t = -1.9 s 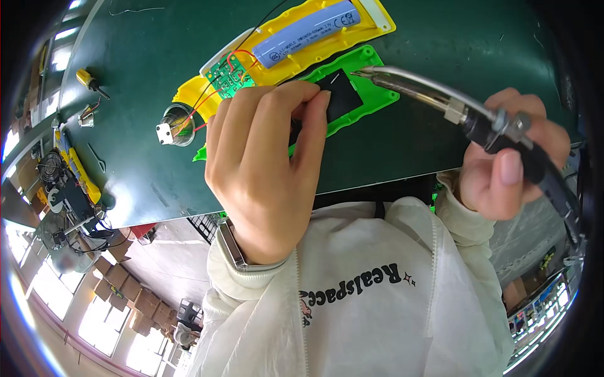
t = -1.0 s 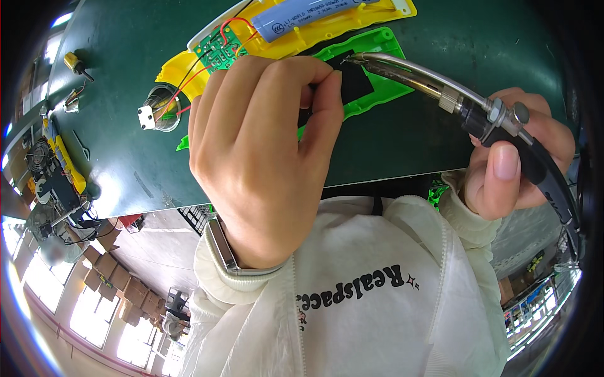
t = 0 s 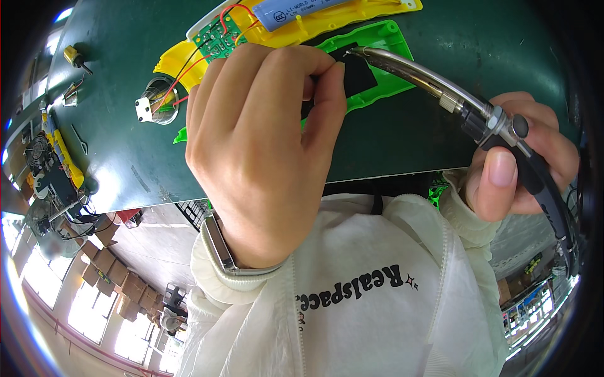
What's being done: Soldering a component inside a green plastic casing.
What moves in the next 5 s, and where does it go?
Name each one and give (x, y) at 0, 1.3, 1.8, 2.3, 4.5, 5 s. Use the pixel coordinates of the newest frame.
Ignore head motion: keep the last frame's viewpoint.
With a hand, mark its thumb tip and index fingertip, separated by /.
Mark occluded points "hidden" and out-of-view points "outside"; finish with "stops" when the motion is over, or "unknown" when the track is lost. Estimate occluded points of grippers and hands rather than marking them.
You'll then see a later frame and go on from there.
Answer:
right hand: (495, 152)/(533, 112) (499, 155)/(535, 119) (496, 158)/(532, 123) (497, 152)/(533, 118) (483, 166)/(531, 129) (483, 166)/(532, 126)

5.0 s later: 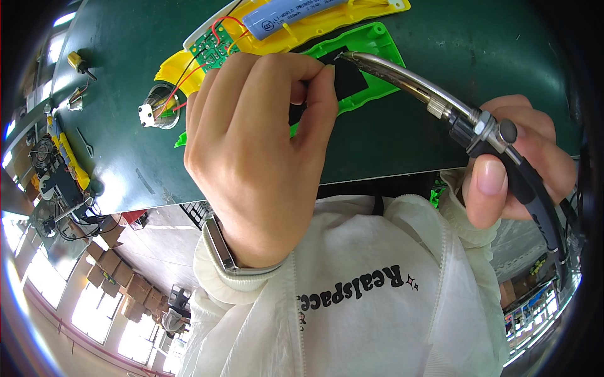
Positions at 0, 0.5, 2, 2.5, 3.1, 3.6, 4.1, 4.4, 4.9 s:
soldering iron with solder feed tube: (464, 131) (471, 129) (470, 122) (470, 125) (472, 126) (479, 122) (488, 123) (495, 125) (499, 125)
right hand: (476, 165)/(526, 122) (487, 162)/(526, 124) (496, 159)/(489, 140) (499, 158)/(493, 141) (499, 156)/(495, 141) (511, 153)/(494, 117) (512, 154)/(505, 121) (520, 153)/(535, 117) (526, 151)/(530, 120)

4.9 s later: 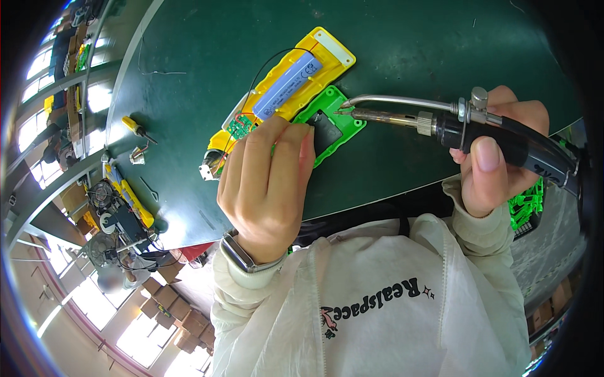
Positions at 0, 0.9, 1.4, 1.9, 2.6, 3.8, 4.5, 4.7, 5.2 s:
soldering iron with solder feed tube: (453, 130) (453, 126) (457, 126) (477, 100) (472, 83) (472, 97) (473, 90) (476, 89) (478, 87)
green plastic casing half with black panel: (323, 134) (323, 134) (323, 134) (323, 134) (323, 134) (323, 134) (310, 138) (314, 136) (260, 119)
yellow casing half with battery and circuit board: (277, 99) (277, 99) (277, 99) (277, 99) (277, 99) (277, 99) (271, 96) (272, 97) (214, 119)
right hand: (478, 144)/(494, 108) (479, 133)/(494, 103) (486, 131)/(495, 101) (516, 107)/(506, 80) (509, 94)/(496, 70) (500, 89)/(496, 74) (507, 86)/(495, 67) (511, 86)/(496, 66) (514, 95)/(499, 68)

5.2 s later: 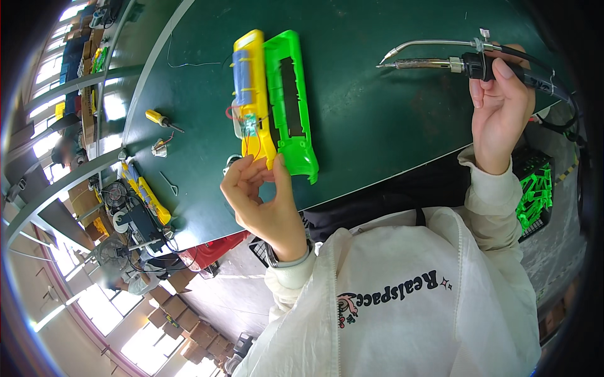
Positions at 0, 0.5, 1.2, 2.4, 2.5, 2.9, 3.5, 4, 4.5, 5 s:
soldering iron with solder feed tube: (475, 65) (478, 64) (477, 62) (471, 62) (470, 62) (469, 61) (473, 73) (464, 93) (472, 98) (465, 96)
green plastic casing half with black panel: (291, 104) (335, 90) (342, 88) stops
left hand: (282, 160)/(248, 156) (366, 172)/(363, 152) (287, 163)/(282, 156) (283, 137)/(277, 132) (284, 136)/(278, 132) (283, 120)/(280, 116) (307, 76)/(314, 67) (346, 79)/(342, 75) (361, 79)/(346, 79) (322, 102)/(340, 91)
right hand: (503, 66)/(489, 48) (509, 67)/(492, 50) (510, 67)/(492, 47) (503, 64)/(489, 47) (503, 64)/(490, 48) (503, 64)/(490, 46) (499, 71)/(488, 50) (484, 103)/(487, 62) (492, 116)/(501, 77) (479, 113)/(493, 76)

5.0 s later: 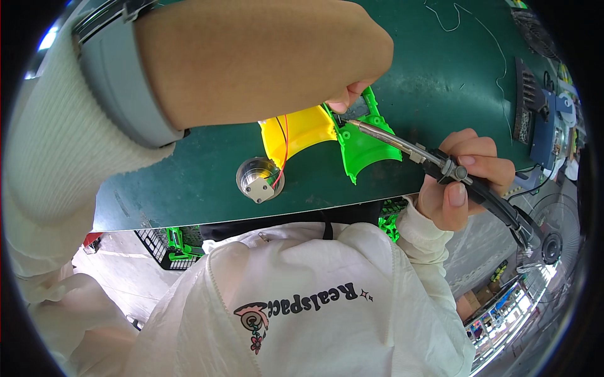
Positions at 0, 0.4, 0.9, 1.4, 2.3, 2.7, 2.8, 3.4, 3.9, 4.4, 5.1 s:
soldering iron with solder feed tube: (439, 165) (437, 162) (434, 161) (439, 162) (445, 165) (438, 165) (438, 164) (432, 160) stops
left hand: (282, 108)/(305, 101) (341, 101)/(332, 85) (345, 90)/(322, 86) (333, 85)/(316, 86) (331, 86)/(319, 80) (340, 93)/(318, 90) (340, 91)/(320, 88) (334, 88)/(314, 88) (326, 86)/(301, 83) (334, 87)/(306, 85) (335, 91)/(307, 89)
right hand: (450, 191)/(471, 159) (447, 182)/(470, 155) (448, 180)/(469, 152) (450, 184)/(471, 154) (460, 184)/(478, 158) (450, 184)/(472, 158) (449, 187)/(472, 158) (445, 181)/(469, 151) (445, 179)/(467, 150) (438, 183)/(465, 151) (443, 181)/(467, 149)

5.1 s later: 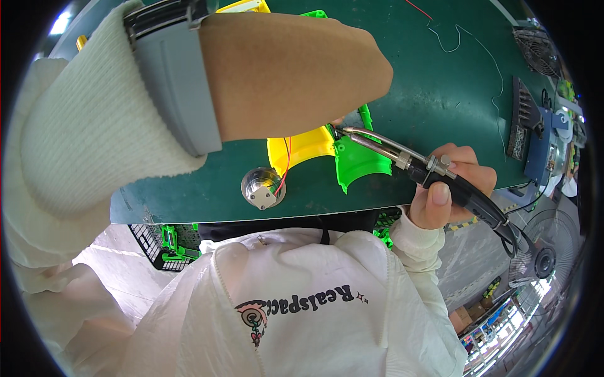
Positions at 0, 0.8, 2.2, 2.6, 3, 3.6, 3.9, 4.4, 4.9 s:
soldering iron with solder feed tube: (423, 171) (423, 169) (417, 178) (424, 177) (426, 178) (434, 176) (472, 174) (470, 137) (465, 126)
left hand: (339, 105)/(314, 102) (342, 106)/(319, 102) (321, 107)/(315, 102) (331, 106)/(322, 100) unknown
right hand: (434, 190)/(457, 163) (436, 187)/(457, 161) (420, 200)/(451, 174) (425, 200)/(456, 174) (429, 203)/(459, 174) (448, 201)/(469, 177) (495, 190)/(487, 167) (491, 142)/(485, 129) (484, 126)/(477, 128)

